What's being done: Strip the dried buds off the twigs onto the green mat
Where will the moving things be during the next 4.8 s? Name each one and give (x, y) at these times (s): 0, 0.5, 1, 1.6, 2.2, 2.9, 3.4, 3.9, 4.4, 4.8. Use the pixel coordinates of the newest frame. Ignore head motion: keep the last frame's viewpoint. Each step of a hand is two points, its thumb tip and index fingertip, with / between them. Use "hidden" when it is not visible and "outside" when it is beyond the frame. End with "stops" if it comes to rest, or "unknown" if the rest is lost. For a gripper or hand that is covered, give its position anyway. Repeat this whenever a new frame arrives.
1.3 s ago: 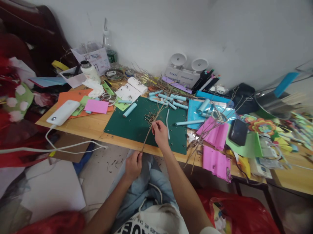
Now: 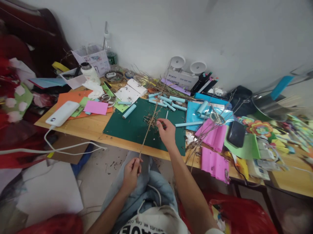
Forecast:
thin dried twig: (152, 122) (151, 125) (153, 127) (151, 126) (151, 130) (151, 131) (147, 128) (146, 127) (149, 130) (148, 129)
left hand: (139, 159)/(142, 163) (137, 163)/(139, 167) (138, 163)/(140, 166) (137, 163)/(139, 167) (136, 167)/(137, 171) (133, 177)/(134, 181) stops
right hand: (157, 121)/(156, 121) (158, 121)/(156, 122) (158, 122)/(156, 126) (160, 122)/(157, 122) (167, 112)/(164, 114) (161, 118)/(158, 120) (160, 120)/(158, 121) (157, 119)/(156, 120) (160, 119)/(158, 120) (160, 119)/(158, 122)

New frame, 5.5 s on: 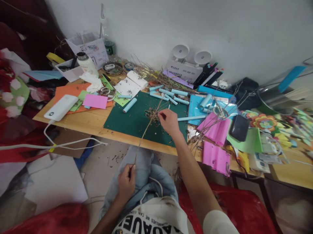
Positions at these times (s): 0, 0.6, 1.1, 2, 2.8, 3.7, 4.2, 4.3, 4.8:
right hand: (159, 115)/(158, 117) (161, 116)/(156, 114) (159, 117)/(156, 119) (159, 116)/(157, 116) (159, 118)/(157, 119) (156, 121)/(154, 123) (160, 118)/(158, 120) (162, 116)/(160, 118) (158, 119)/(154, 117)

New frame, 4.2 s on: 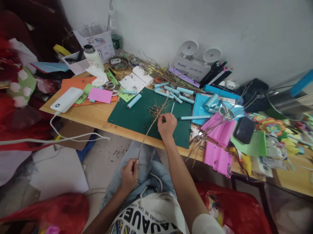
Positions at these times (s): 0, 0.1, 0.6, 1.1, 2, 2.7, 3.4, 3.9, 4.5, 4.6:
right hand: (164, 116)/(161, 118) (166, 114)/(164, 115) (162, 117)/(158, 115) (160, 118)/(158, 120) (162, 118)/(158, 116) (159, 118)/(157, 119) (157, 118)/(156, 119) (166, 115)/(164, 116) (159, 120)/(155, 119) (158, 120)/(155, 120)

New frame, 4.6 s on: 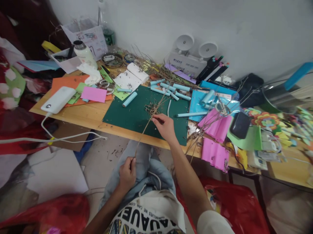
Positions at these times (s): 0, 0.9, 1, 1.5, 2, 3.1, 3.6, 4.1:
left hand: (134, 161)/(136, 164) (133, 162)/(135, 164) (133, 161)/(135, 163) (131, 164)/(133, 169) (126, 163)/(129, 169) (127, 163)/(130, 168) (130, 163)/(132, 169) (129, 164)/(132, 169)
right hand: (154, 119)/(152, 118) (161, 112)/(160, 115) (161, 112)/(160, 115) (165, 111)/(162, 106) (163, 112)/(159, 112) (159, 112)/(156, 113) (157, 109)/(155, 109) (157, 110)/(153, 108)

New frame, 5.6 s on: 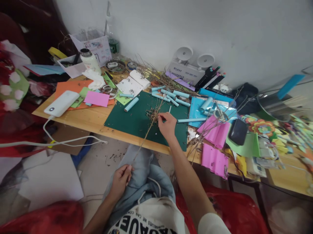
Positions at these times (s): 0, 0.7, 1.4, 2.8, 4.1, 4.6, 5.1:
thin dried twig: (150, 127) (147, 125) (152, 127) (150, 128) (156, 130) (209, 134) (211, 131)
left hand: (131, 166)/(133, 172) (129, 167)/(131, 173) (130, 169)/(132, 175) (130, 169)/(131, 175) (136, 167)/(137, 172) (165, 150)/(167, 146) (140, 122)/(140, 118)
right hand: (160, 116)/(157, 116) (164, 109)/(161, 107) (164, 101)/(163, 106) (160, 99)/(158, 97) (163, 130)/(160, 131) (206, 132)/(205, 133) (209, 130)/(210, 134)

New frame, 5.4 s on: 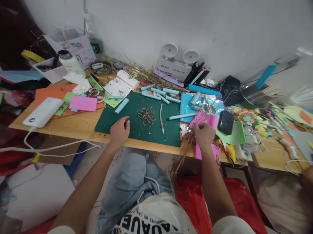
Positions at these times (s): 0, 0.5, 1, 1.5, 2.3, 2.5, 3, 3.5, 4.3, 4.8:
bunch of dried twigs with buds: (151, 78) (151, 78) (151, 78) (151, 78) (151, 78) (151, 77) (157, 62) (158, 64) (154, 67) (154, 74)
left hand: (128, 121)/(129, 118) (128, 121)/(129, 119) (128, 122)/(129, 119) (128, 122)/(129, 119) (128, 122)/(129, 120) (128, 123)/(130, 120) (129, 123)/(130, 120) (129, 123)/(130, 120) (139, 116)/(141, 114) (170, 92)/(170, 93)
right hand: (196, 124)/(197, 128) (198, 118)/(198, 122) (194, 121)/(197, 126) (198, 111)/(198, 113) (168, 88)/(167, 88) (167, 86)/(167, 88) (182, 64)/(179, 66) (177, 64)/(179, 66) (175, 81)/(172, 76) (163, 81)/(164, 77)

